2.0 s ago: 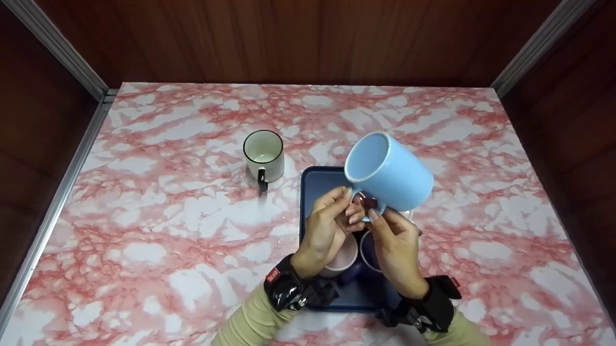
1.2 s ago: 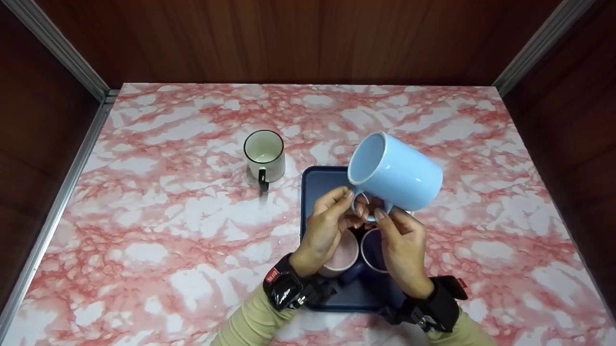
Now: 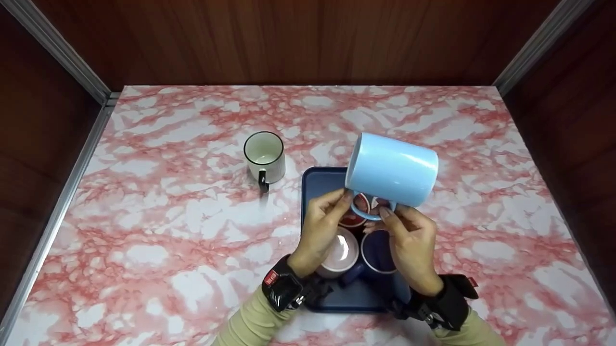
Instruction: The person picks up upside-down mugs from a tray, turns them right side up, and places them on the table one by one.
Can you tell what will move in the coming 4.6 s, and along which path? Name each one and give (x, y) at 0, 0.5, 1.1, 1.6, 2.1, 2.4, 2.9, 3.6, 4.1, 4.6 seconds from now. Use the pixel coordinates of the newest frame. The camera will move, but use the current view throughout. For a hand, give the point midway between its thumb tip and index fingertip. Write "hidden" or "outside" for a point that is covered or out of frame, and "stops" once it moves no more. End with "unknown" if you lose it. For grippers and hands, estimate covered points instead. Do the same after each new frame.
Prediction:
light blue mug: (391, 170) (388, 169) (380, 166) (373, 158) (366, 151) (359, 145) (348, 135) (321, 130) (312, 135) (307, 138)
left hand: (361, 193) (359, 192) (348, 189) (327, 183) (305, 181) (294, 184) (287, 188) (279, 195) stops
right hand: (385, 205) (383, 204) (382, 199) (382, 193) (377, 186) (372, 180) (362, 167) (336, 147) (324, 142) (319, 141)

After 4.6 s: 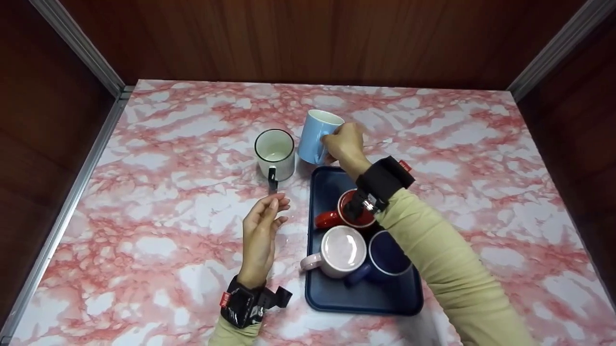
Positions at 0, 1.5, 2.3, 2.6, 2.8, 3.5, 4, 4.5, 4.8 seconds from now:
light blue mug: (319, 136) (308, 141) stops
left hand: (286, 195) (282, 198) (285, 197) (285, 196) (286, 196) (293, 190) (316, 187) (340, 192) (350, 199)
right hand: (331, 140) (321, 152) (318, 154) (319, 153) (324, 150) (354, 148) (383, 159) (412, 169) (425, 182)

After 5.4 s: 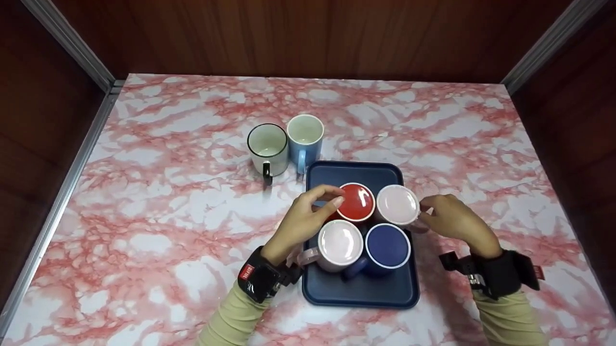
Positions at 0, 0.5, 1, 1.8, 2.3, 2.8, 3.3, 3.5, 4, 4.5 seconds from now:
pale pink mug: (396, 208) (397, 207) (398, 205) (408, 194) (415, 174) (411, 166) (403, 168) (396, 170) (388, 166) (378, 162)
left hand: (348, 194) (348, 194) (347, 195) (347, 197) (353, 201) (368, 207) (375, 201) (376, 198) (368, 200) (355, 195)
right hand: (425, 213) (419, 223) (420, 221) (428, 214) (431, 199) (418, 199) (402, 204) (398, 206) (389, 204) (378, 206)

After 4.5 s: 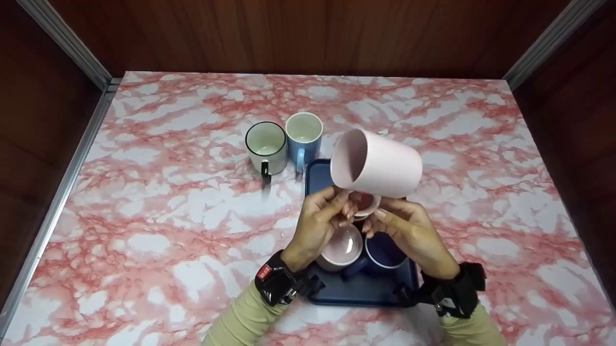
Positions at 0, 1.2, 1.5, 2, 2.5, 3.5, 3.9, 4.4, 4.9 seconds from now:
pale pink mug: (376, 164) (344, 137) (344, 137) (342, 135) stops
left hand: (354, 195) (333, 159) (335, 157) (339, 152) (341, 151) (342, 142) (340, 140) (339, 146) (339, 149)
right hand: (377, 205) (432, 193) (432, 195) (430, 199) stops

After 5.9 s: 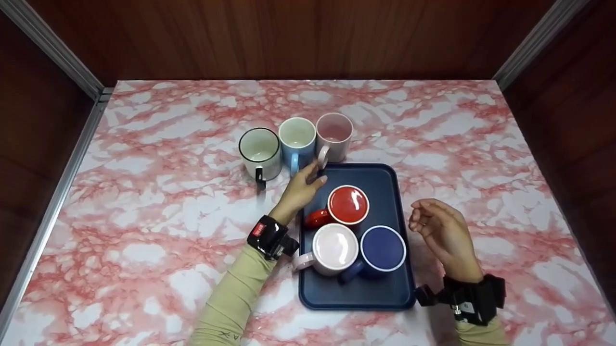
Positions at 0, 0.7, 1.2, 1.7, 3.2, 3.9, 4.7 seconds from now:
red mug: (347, 208) (347, 208) (347, 208) (347, 207) (345, 200) (343, 194) (358, 179)
left hand: (326, 166) (326, 193) (327, 205) (329, 211) (331, 206) (329, 198) (333, 191)
right hand: (423, 201) (424, 203) (422, 205) (413, 211) (402, 212) (396, 213) (361, 227)

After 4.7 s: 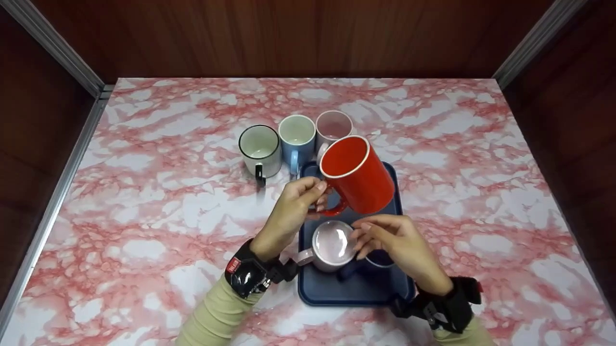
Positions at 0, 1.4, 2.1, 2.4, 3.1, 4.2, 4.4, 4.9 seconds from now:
red mug: (357, 175) (384, 168) (427, 135) (412, 134) (388, 133) (371, 135) stops
left hand: (332, 187) (359, 190) (326, 185) (316, 187) (305, 190) (305, 196) stops
right hand: (360, 223) (377, 204) (418, 171) (415, 164) (396, 154) (379, 153) stops

